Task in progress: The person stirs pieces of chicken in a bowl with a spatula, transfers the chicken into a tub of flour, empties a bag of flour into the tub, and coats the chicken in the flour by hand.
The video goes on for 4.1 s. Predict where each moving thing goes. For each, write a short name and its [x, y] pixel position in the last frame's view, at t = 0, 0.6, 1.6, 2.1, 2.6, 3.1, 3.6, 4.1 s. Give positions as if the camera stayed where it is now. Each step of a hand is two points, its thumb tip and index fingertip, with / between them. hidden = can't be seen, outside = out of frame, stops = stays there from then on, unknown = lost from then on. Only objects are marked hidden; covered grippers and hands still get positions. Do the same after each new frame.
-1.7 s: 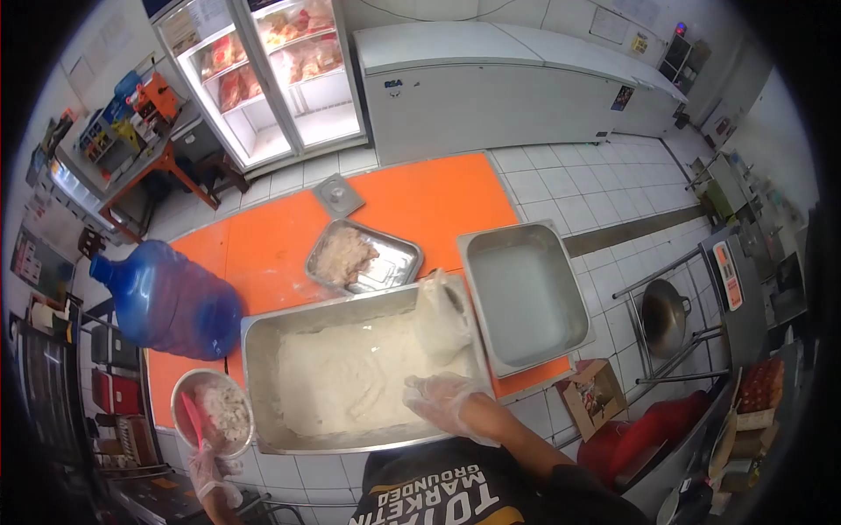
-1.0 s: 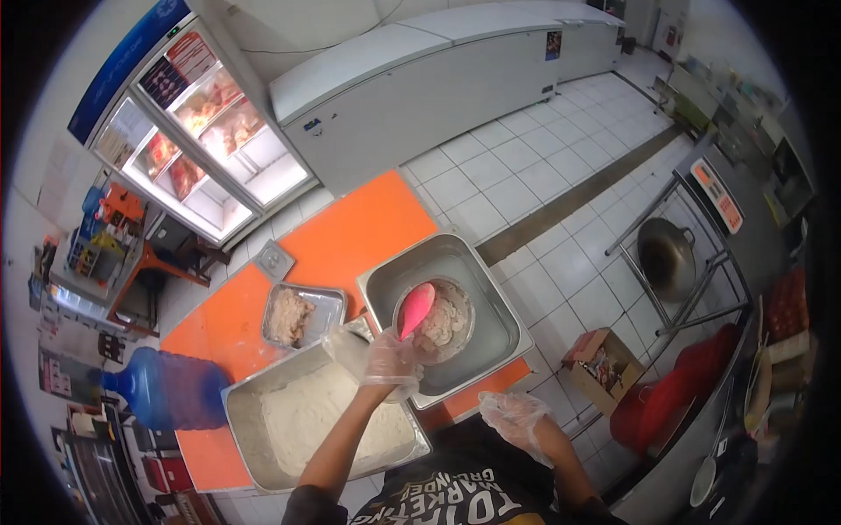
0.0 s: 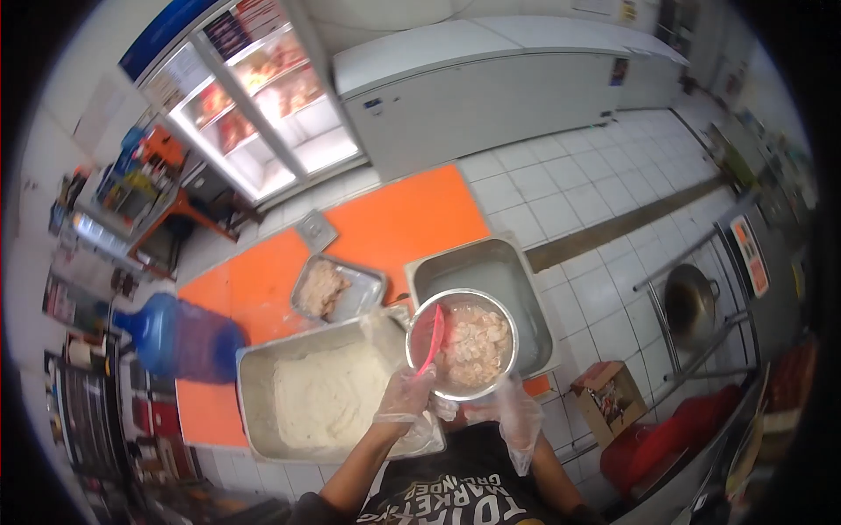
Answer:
round steel bowl: [463, 344] [342, 398] [325, 399] [320, 399] stops
pink spatula: [434, 344] [280, 411] [282, 423] [292, 397] [289, 404] [290, 425] [292, 399] [275, 388]
batch of battered chicken pieces: [472, 346] [352, 406] [305, 403] [314, 412] [310, 408] stops
left hand: [430, 369]/[430, 386] [270, 430]/[265, 434] [262, 428]/[267, 419] [283, 411]/[283, 407] [279, 416]/[278, 410] [275, 436]/[278, 430] [285, 416]/[286, 416] [269, 408]/[269, 409]
right hand: [502, 386]/[494, 383] [375, 405]/[372, 393] [346, 400]/[351, 395] [339, 405]/[349, 404] [337, 409]/[347, 398] [348, 413]/[351, 402] [343, 415]/[341, 405] [343, 413]/[342, 402]

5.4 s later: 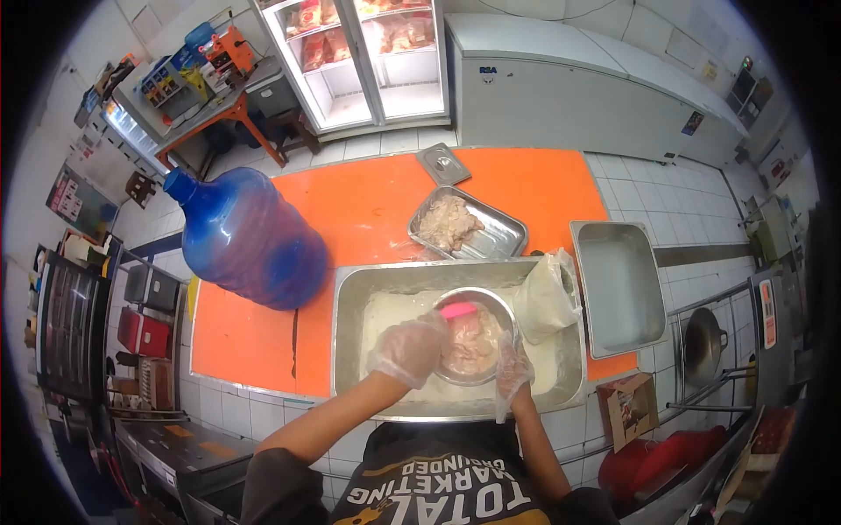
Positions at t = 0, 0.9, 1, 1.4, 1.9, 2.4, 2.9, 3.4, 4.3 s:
round steel bowl: [470, 335] [463, 336] [461, 338] [461, 337] [457, 336] [459, 336] [465, 328] [465, 328] [471, 317]
pink spatula: [452, 311] [463, 359] [453, 350] [448, 340] [452, 355] [451, 354] [453, 345] [454, 345] [443, 337]
left hand: [432, 341]/[429, 330] [435, 373]/[435, 365] [425, 366]/[424, 356] [433, 363]/[426, 363] [448, 373]/[439, 379] [449, 365]/[438, 368] [448, 358]/[439, 363] [447, 357]/[440, 364] [439, 341]/[432, 349]
right hand: [501, 354]/[504, 336] [498, 354]/[495, 336] [498, 355]/[496, 336] [495, 361]/[495, 339] [489, 359]/[492, 334] [494, 344]/[485, 332] [497, 346]/[499, 326] [500, 343]/[500, 326] [506, 329]/[504, 315]

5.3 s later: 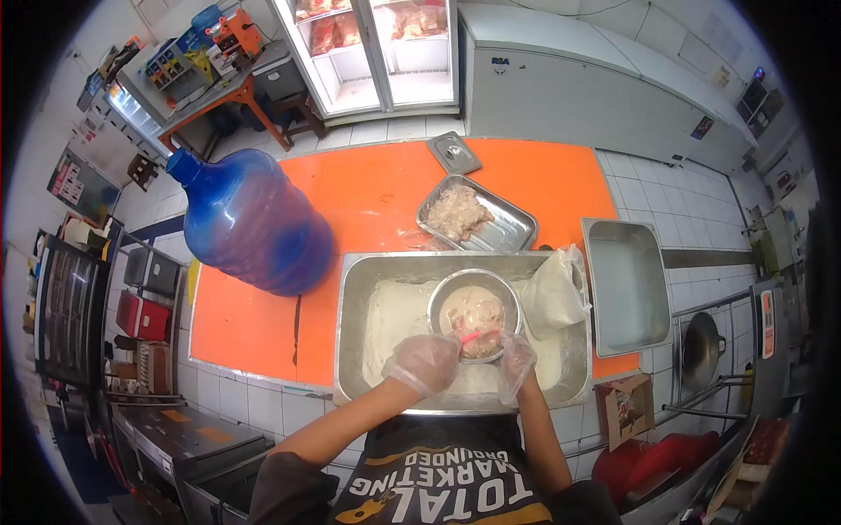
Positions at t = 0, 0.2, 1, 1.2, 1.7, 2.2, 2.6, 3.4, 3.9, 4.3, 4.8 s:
round steel bowl: [474, 315] [478, 316] [473, 314] [472, 317] [475, 314] [488, 310] [500, 307] [480, 313] [479, 317] [473, 314] [472, 311]
pink spatula: [468, 340] [465, 344] [472, 341] [472, 343] [459, 340] [435, 341] [419, 356] [482, 313] [460, 297] [471, 338] [479, 338]
batch of battered chicken pieces: [476, 325] [481, 325] [481, 322] [479, 325] [479, 321] [473, 323] [444, 354] [477, 340] [470, 333] [477, 332] [482, 338]
left hand: [452, 355]/[444, 357] [438, 361]/[444, 350] [461, 364]/[453, 369] [461, 369]/[454, 372] [456, 350]/[447, 356] [424, 348]/[417, 356] [405, 367]/[398, 369] [456, 334]/[462, 311] [430, 327]/[435, 300] [455, 360]/[449, 360] [465, 367]/[462, 365]
right hand: [502, 340]/[499, 336] [507, 340]/[501, 340] [502, 341]/[495, 337] [497, 340]/[500, 327] [508, 337]/[499, 331] [517, 335]/[510, 327] [523, 337]/[522, 329] [509, 336]/[509, 325] [509, 339]/[506, 329] stops

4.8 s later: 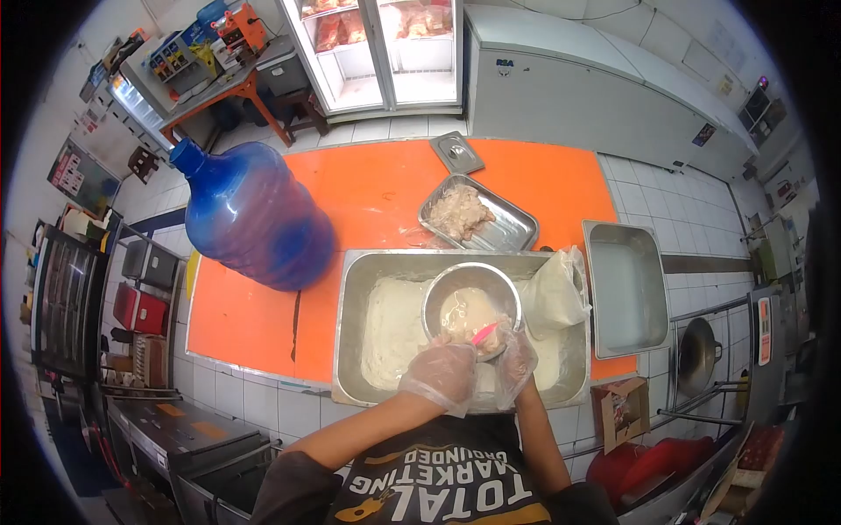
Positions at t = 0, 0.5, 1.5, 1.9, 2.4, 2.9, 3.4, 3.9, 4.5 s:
round steel bowl: [472, 310] [476, 303] [463, 302] [470, 302] [462, 300] [461, 299] [466, 301] [470, 297] [301, 328]
pink spatula: [480, 336] [477, 328] [438, 323] [451, 315] [446, 337] [437, 356] [450, 339] [418, 344] [280, 343]
batch of battered chicken pieces: [482, 336] [486, 333] [448, 353] [450, 354] [450, 362] stops
left hand: [465, 364]/[462, 362] [454, 348]/[448, 347] [405, 341]/[404, 337] [426, 330]/[419, 328] [411, 355]/[410, 350] [394, 379]/[404, 367] [414, 354]/[416, 347] [384, 368]/[380, 365] [264, 363]/[260, 364]
right hand: [505, 336]/[501, 327] [517, 321]/[504, 317] [496, 325]/[496, 311] [499, 325]/[498, 315] [496, 320]/[492, 312] [496, 325]/[493, 312] [499, 321]/[495, 312] [502, 324]/[499, 313] [337, 331]/[329, 321]

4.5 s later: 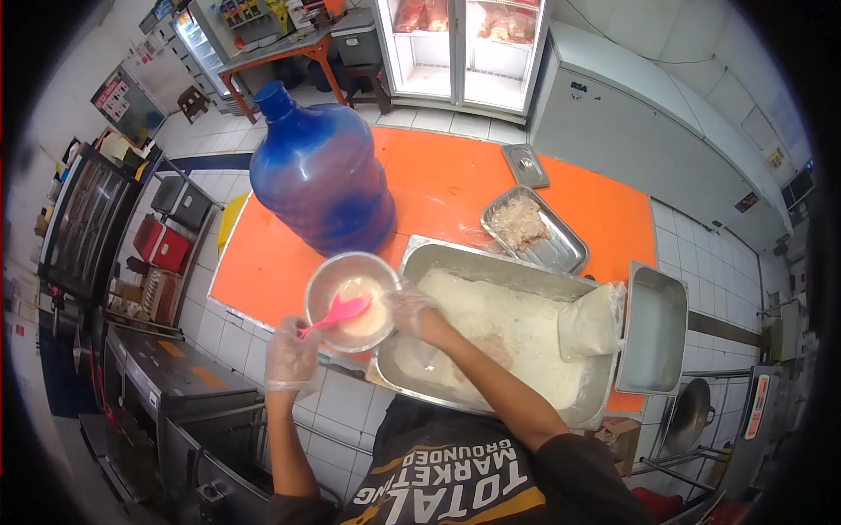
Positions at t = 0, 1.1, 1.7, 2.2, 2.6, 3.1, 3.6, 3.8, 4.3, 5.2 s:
round steel bowl: [353, 302] [329, 304] stops
clear plastic bag of flour: [590, 323] [589, 324] [544, 353] [449, 365] [452, 338] [459, 329] [487, 340] [496, 345] [519, 351] [504, 305]
left hand: [317, 331]/[310, 331] [282, 294]/[273, 290] [492, 382]/[500, 315] [427, 382]/[433, 345] [440, 357]/[450, 328] [458, 339]/[473, 318] [487, 345]/[499, 324] [501, 346]/[509, 326] [531, 352]/[536, 334] [507, 301]/[511, 280]
right hand: [390, 313]/[382, 301] [617, 322]/[627, 327] [591, 342]/[588, 332] [514, 326]/[514, 305] [521, 328]/[525, 335] [513, 343]/[511, 335] [524, 356]/[529, 337] [553, 341]/[537, 330] [561, 340]/[549, 330] [540, 286]/[541, 275]

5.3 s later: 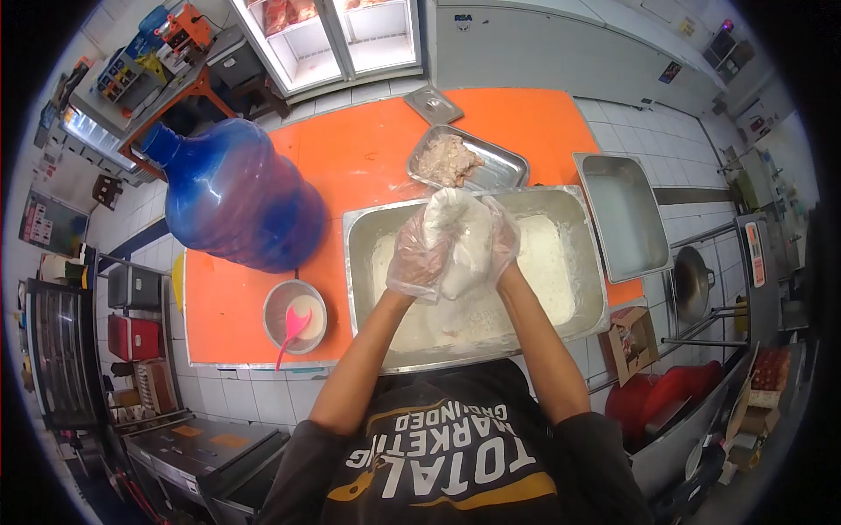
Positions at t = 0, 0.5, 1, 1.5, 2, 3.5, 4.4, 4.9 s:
clear plastic bag of flour: [463, 241] [450, 242] [454, 273] [453, 289] [471, 273] [474, 244] [556, 228] [546, 232]
left hand: [456, 230]/[452, 206] [444, 230]/[438, 209] [451, 260]/[443, 242] [446, 275]/[440, 261] [474, 272]/[469, 250] [478, 247]/[472, 221] [440, 269]/[429, 271] [456, 281]/[450, 255]
right hand: [476, 207]/[474, 197] [454, 214]/[450, 209] [476, 236]/[457, 239] [481, 237]/[468, 239] [476, 247]/[463, 245] [477, 219]/[468, 216] [519, 214]/[531, 215] [469, 268]/[466, 259]

